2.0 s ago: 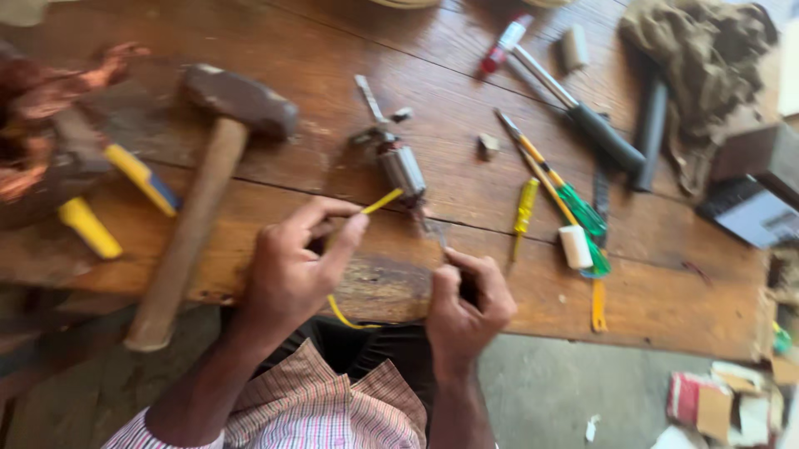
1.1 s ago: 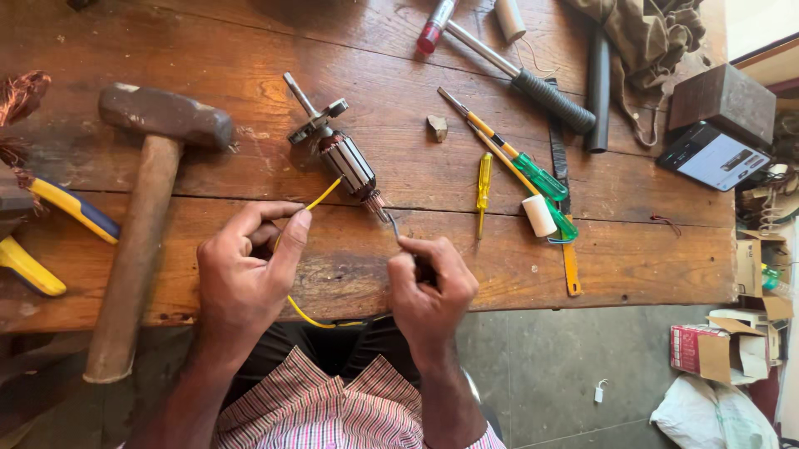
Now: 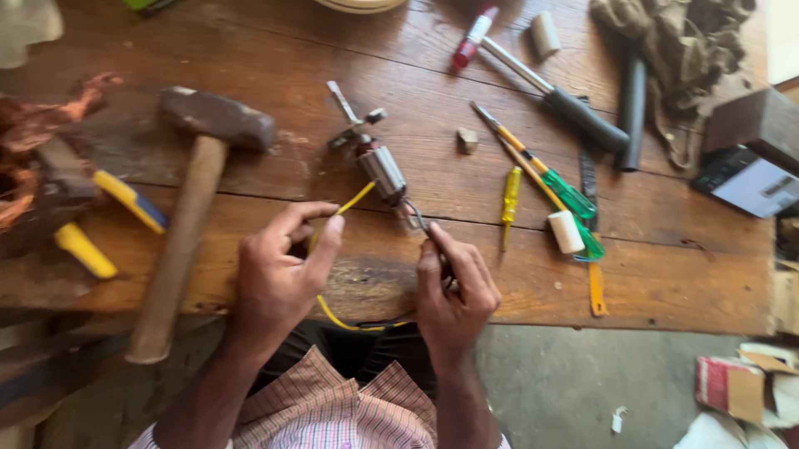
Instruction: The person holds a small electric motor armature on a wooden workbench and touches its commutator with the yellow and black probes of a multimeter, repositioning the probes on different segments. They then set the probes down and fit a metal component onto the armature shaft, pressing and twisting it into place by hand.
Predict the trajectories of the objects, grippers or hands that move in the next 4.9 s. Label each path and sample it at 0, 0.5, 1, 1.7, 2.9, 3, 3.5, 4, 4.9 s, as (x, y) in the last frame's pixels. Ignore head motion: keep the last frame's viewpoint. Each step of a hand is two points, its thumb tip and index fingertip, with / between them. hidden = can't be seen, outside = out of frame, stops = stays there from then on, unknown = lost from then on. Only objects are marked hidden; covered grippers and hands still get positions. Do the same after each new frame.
yellow probe wire: (348, 206) (345, 213) (349, 214) (349, 215) (337, 221) (339, 219) (331, 222) (294, 227) (334, 215)
black probe wire: (423, 226) (416, 233) (415, 227) (428, 230) (457, 228) (455, 227) (427, 242) (372, 265) (439, 224)
left hand: (336, 224)/(332, 209) (339, 230)/(333, 217) (340, 233)/(333, 218) (338, 233)/(335, 222) (328, 242)/(326, 224) (327, 241)/(326, 224) (320, 245)/(319, 229) (284, 251)/(275, 235) (322, 239)/(323, 226)
right hand: (431, 244)/(438, 225) (423, 249)/(426, 232) (421, 247)/(427, 229) (436, 250)/(440, 235) (461, 248)/(467, 235) (460, 248)/(464, 235) (434, 266)/(442, 241) (374, 296)/(375, 281) (453, 252)/(459, 234)

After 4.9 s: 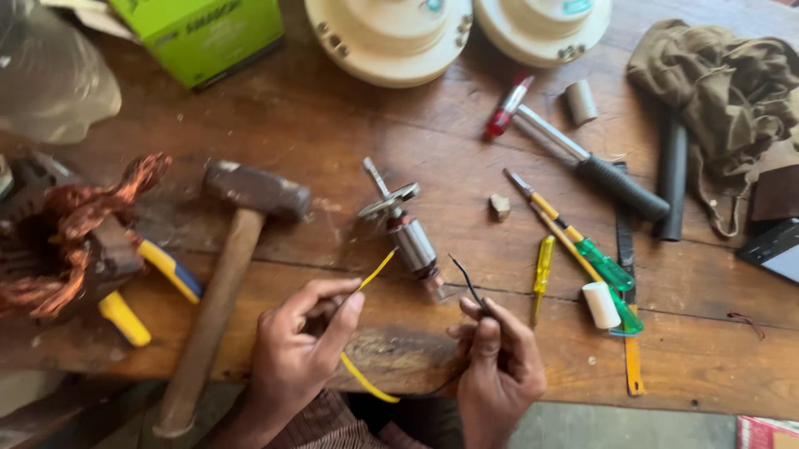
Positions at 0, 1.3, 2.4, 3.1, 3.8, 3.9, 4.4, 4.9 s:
black probe wire: (473, 291) (444, 266) (434, 276) (447, 303) (465, 314) (466, 318) (457, 323) (468, 314)
left hand: (356, 305)/(357, 289) (369, 306)/(367, 286) stops
right hand: (488, 323)/(494, 301) (451, 283)/(463, 275) (439, 291)/(448, 283) (453, 318)/(461, 312) (472, 327)/(483, 324) (474, 328)/(485, 328) (468, 336)/(477, 336) (480, 328)/(487, 326)

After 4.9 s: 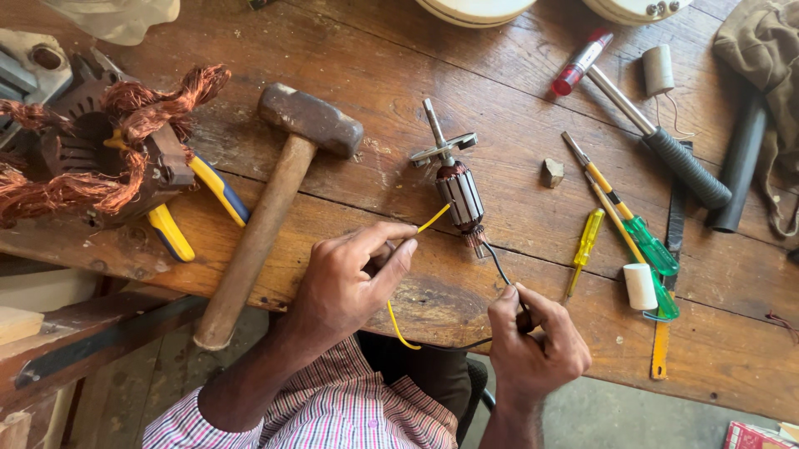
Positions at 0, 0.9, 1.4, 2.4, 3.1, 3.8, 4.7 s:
yellow probe wire: (426, 224) (433, 241) (435, 245) (433, 230) stops
black probe wire: (503, 273) (501, 272) (503, 272) (503, 267) (506, 267) (497, 275) (484, 277)
left hand: (412, 250)/(410, 231) (413, 265)/(415, 247) (413, 271)/(416, 252) (418, 257)/(416, 233) stops
right hand: (514, 288)/(521, 288) (511, 286)/(522, 287) (513, 285)/(523, 286) (515, 282)/(527, 283) (515, 282)/(526, 282) (500, 290)/(513, 291) (482, 293)/(495, 293)

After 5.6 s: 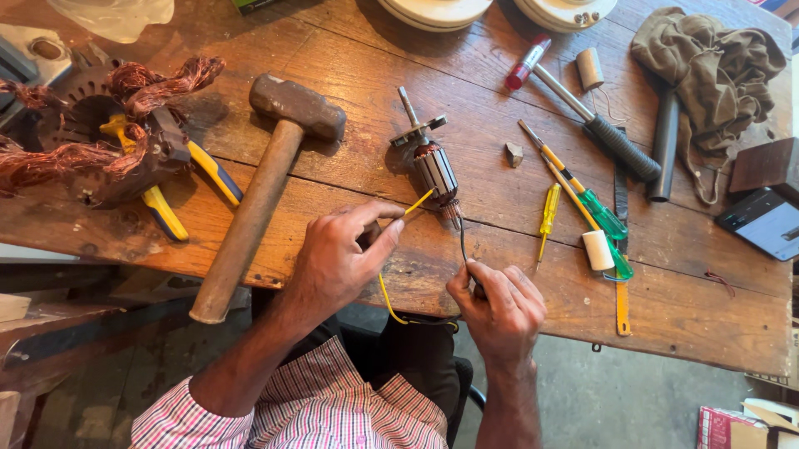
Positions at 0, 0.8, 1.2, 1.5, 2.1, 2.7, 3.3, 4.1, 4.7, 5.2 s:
yellow probe wire: (412, 208) (409, 202) (409, 203) (410, 203) (410, 200) (410, 200) (409, 201) (411, 208) (397, 186) (403, 183)
black probe wire: (463, 252) (510, 217) (480, 238) (481, 240) (478, 238) (477, 235) (471, 239) (469, 240) (486, 209) (463, 184)
left hand: (399, 229)/(398, 211) (397, 225)/(394, 205) (399, 225)/(393, 206) (399, 225)/(395, 206) (398, 224)/(395, 205) (398, 223)/(395, 204) (398, 225)/(396, 204) (396, 231)/(395, 212) (395, 202)/(392, 182) (393, 203)/(391, 187)
right hand: (467, 266)/(472, 263) (515, 243)/(515, 224) (489, 252)/(498, 246) (487, 254)/(498, 248) (484, 253)/(494, 247) (482, 251)/(496, 246) (474, 252)/(486, 248) (474, 254)/(485, 250) (496, 224)/(507, 217) (478, 194)/(485, 186)

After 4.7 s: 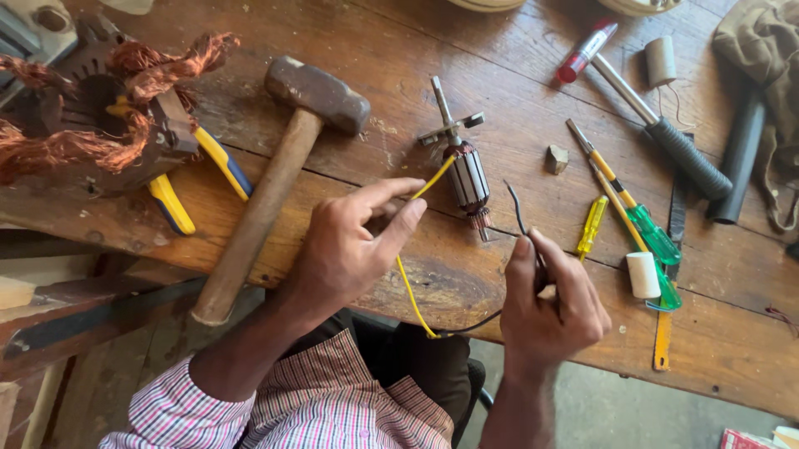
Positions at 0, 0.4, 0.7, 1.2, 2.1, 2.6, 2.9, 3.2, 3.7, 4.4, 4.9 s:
yellow probe wire: (422, 191) (429, 187) (427, 189) (427, 189) (418, 174) (384, 215) (389, 211) (393, 218) stops
black probe wire: (521, 223) (497, 192) (496, 201) (495, 203) (533, 240) (567, 259) (547, 239) (535, 242) (503, 217) (501, 225) (509, 228)
left hand: (418, 210)/(416, 185) (415, 209)/(415, 191) (414, 210)/(414, 191) (415, 210)/(415, 191) (408, 196)/(406, 175) (387, 107)/(388, 89) (400, 107)/(397, 97) (409, 125)/(407, 115) stops
right hand: (531, 241)/(544, 234) (513, 205)/(523, 198) (509, 215)/(518, 210) (509, 215)/(518, 210) (543, 261)/(552, 253) (560, 279)/(573, 265) (538, 262)/(558, 248) (531, 263)/(547, 249) (508, 238)/(520, 225) (506, 247)/(518, 233) (513, 249)/(524, 239)

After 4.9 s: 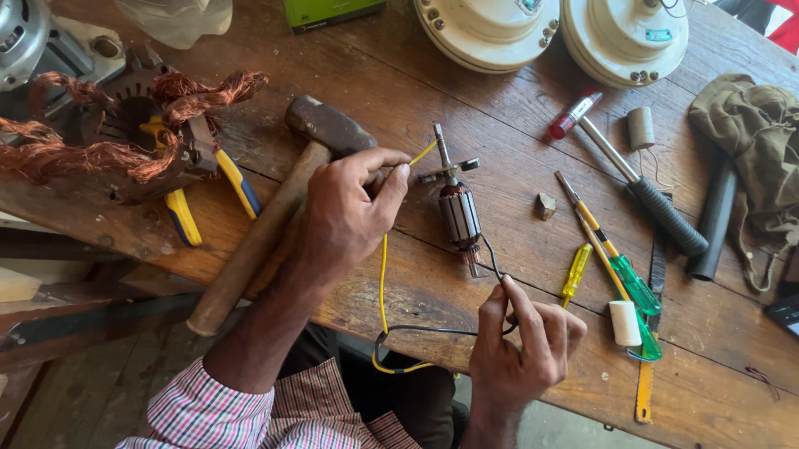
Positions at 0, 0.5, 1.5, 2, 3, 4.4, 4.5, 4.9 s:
yellow probe wire: (385, 253) (385, 254) (384, 257) (384, 260) (376, 258) (411, 263) (416, 261) (415, 258)
left hand: (408, 169)/(407, 160) (408, 170)/(407, 161) (405, 171)/(404, 162) (406, 169)/(405, 160) (401, 172)/(401, 165) (403, 286)/(398, 260) (403, 280)/(397, 259) (402, 275)/(398, 259)

